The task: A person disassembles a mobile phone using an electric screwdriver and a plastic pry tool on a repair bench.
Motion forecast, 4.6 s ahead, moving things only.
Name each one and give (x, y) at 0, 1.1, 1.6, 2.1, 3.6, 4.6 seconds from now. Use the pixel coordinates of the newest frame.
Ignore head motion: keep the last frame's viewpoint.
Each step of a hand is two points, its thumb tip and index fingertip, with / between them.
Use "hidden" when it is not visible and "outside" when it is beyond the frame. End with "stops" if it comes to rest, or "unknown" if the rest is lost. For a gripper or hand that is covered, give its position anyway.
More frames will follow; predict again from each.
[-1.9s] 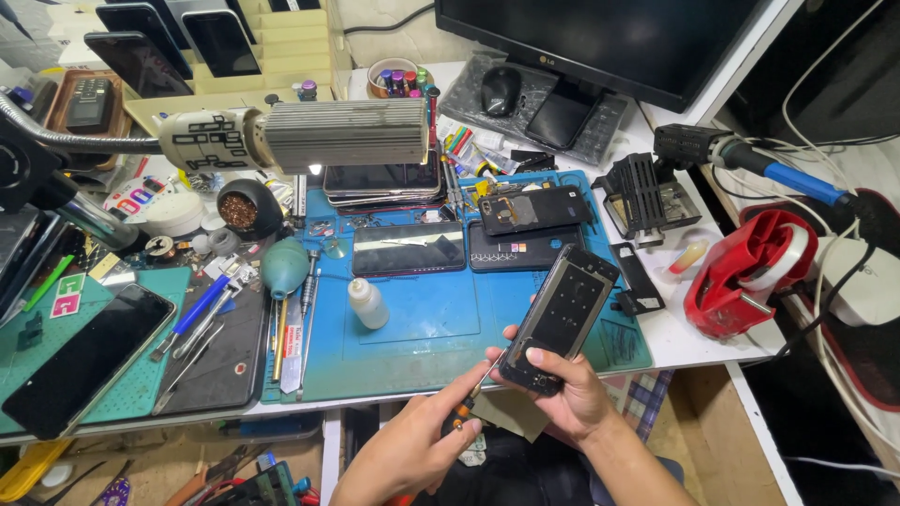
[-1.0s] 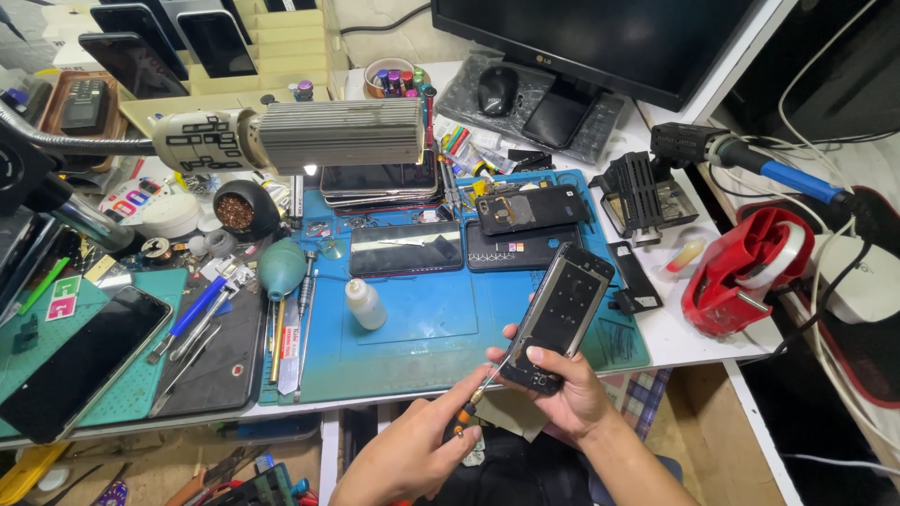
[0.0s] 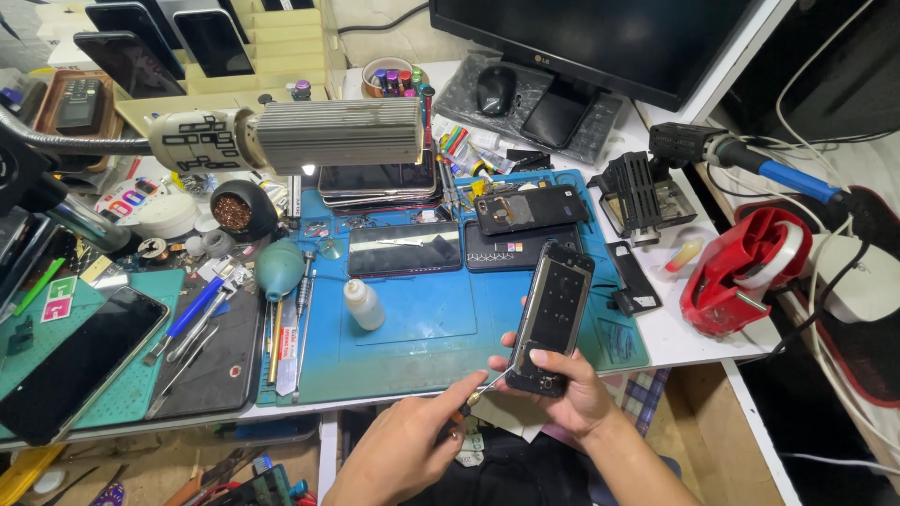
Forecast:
left hand: (456, 433)/(488, 366) (477, 428)/(479, 345) (476, 423)/(482, 348) stops
right hand: (534, 354)/(524, 308) (526, 352)/(526, 304) (523, 357)/(522, 308) (523, 357)/(523, 309) (522, 361)/(521, 313) (520, 369)/(516, 321)

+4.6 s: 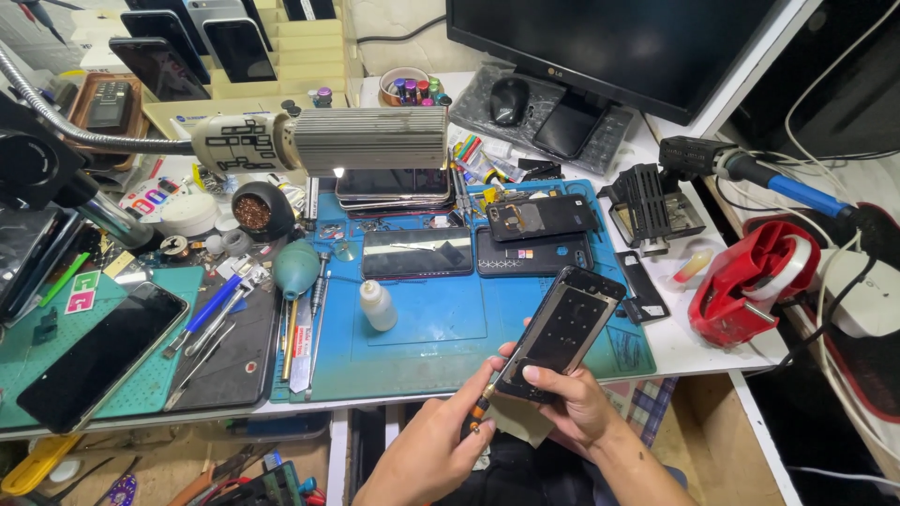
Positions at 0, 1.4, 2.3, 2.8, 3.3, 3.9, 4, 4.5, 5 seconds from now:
black opened phone frame: (561, 335) (550, 346) (529, 368) (561, 333) (553, 340) (549, 343) (550, 342) (549, 346) (548, 351)
orange and black electric screwdriver: (471, 420) (458, 411) (450, 405) (476, 414) (477, 421) stops
left hand: (487, 426)/(496, 353) (503, 405)/(486, 379) (498, 399)/(478, 372) (496, 425)/(479, 337) (498, 423)/(491, 346) (503, 426)/(497, 345) stops
right hand: (529, 373)/(525, 326) (533, 384)/(517, 341) (523, 385)/(492, 368) (547, 349)/(538, 307) (541, 358)/(524, 319) (536, 366)/(518, 326) (539, 363)/(521, 324) (543, 368)/(519, 330) (542, 374)/(517, 337)

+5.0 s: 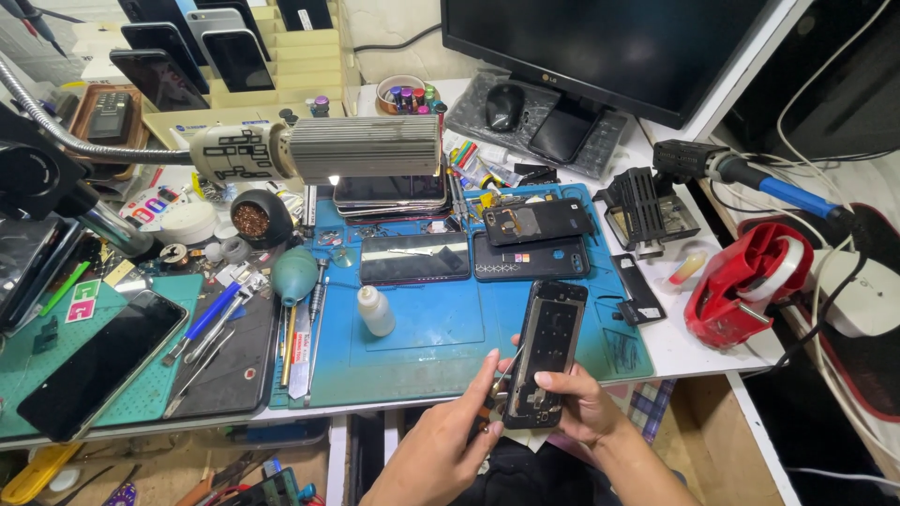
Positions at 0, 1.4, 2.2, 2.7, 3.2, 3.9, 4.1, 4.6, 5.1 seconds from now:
black opened phone frame: (544, 354) (540, 367) (537, 369) (535, 373) stops
orange and black electric screwdriver: (477, 426) (470, 423) (469, 420) (467, 418) (455, 413) (445, 410) (454, 420) stops
left hand: (499, 430)/(494, 349) (493, 422)/(490, 345) (494, 416)/(488, 343) (493, 417)/(486, 341) (482, 407)/(473, 331) (473, 403)/(465, 328) (485, 415)/(480, 338) stops
right hand: (538, 378)/(513, 341) (540, 393)/(505, 362) (535, 398)/(500, 366) (532, 401)/(496, 372) (532, 405)/(498, 378) (522, 405)/(490, 377) (522, 405)/(489, 384) (522, 406)/(490, 391) (526, 403)/(493, 379)

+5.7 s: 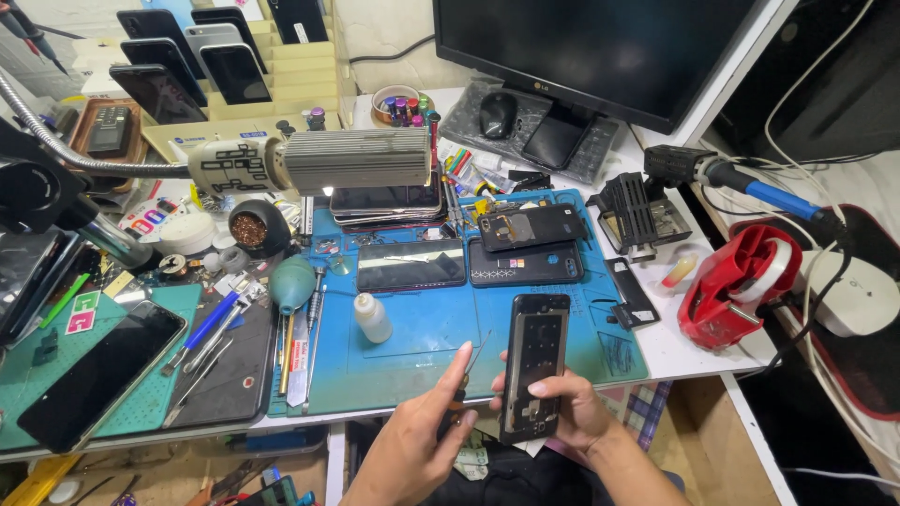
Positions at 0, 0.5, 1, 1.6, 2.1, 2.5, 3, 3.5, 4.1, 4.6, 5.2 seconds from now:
black opened phone frame: (534, 368) (544, 349) (537, 355) (537, 357) (537, 357) (537, 360) (537, 360) (539, 362) (535, 361) (539, 352) (534, 359)
orange and black electric screwdriver: (446, 422) (463, 432) (464, 432) (467, 432) (467, 432) (469, 432) (468, 432) (468, 432) (455, 431) stops
left hand: (474, 417)/(467, 342) (484, 435)/(482, 360) (488, 434)/(484, 357) (487, 435)/(487, 358) (490, 435)/(490, 356) (491, 434)/(490, 357) (491, 434)/(491, 356) (490, 430)/(490, 356) (471, 431)/(483, 351) (460, 437)/(486, 359) (466, 435)/(485, 358)
right hand: (532, 388)/(501, 359) (532, 368)/(519, 329) (529, 377)/(511, 341) (528, 380)/(508, 345) (529, 380)/(509, 344) (528, 384)/(506, 348) (529, 384)/(508, 348) (526, 386)/(507, 354) (530, 382)/(505, 346) (532, 370)/(512, 333) (527, 381)/(502, 344)

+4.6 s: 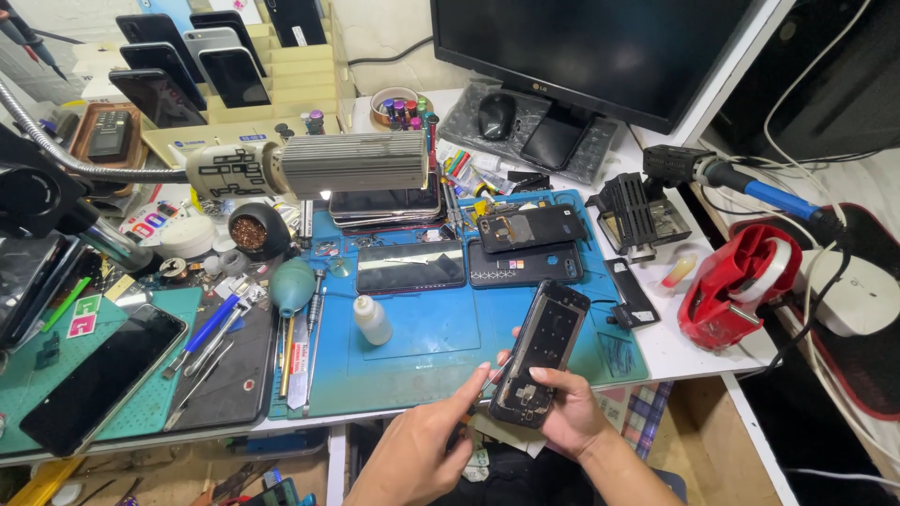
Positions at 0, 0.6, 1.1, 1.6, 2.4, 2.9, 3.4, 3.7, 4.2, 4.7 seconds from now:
orange and black electric screwdriver: (453, 437) (457, 434) (439, 418) (448, 441) (442, 438) stops
left hand: (461, 440)/(487, 362) (468, 437)/(486, 361) (461, 413)/(458, 337) (460, 440)/(477, 363) (457, 441)/(476, 364) (461, 443)/(481, 372) (462, 441)/(478, 367) (462, 438)/(477, 367) (461, 443)/(476, 366) (461, 448)/(476, 369)
right hand: (533, 372)/(513, 335) (528, 383)/(503, 346) (532, 373)/(511, 336) (539, 354)/(533, 314) stops

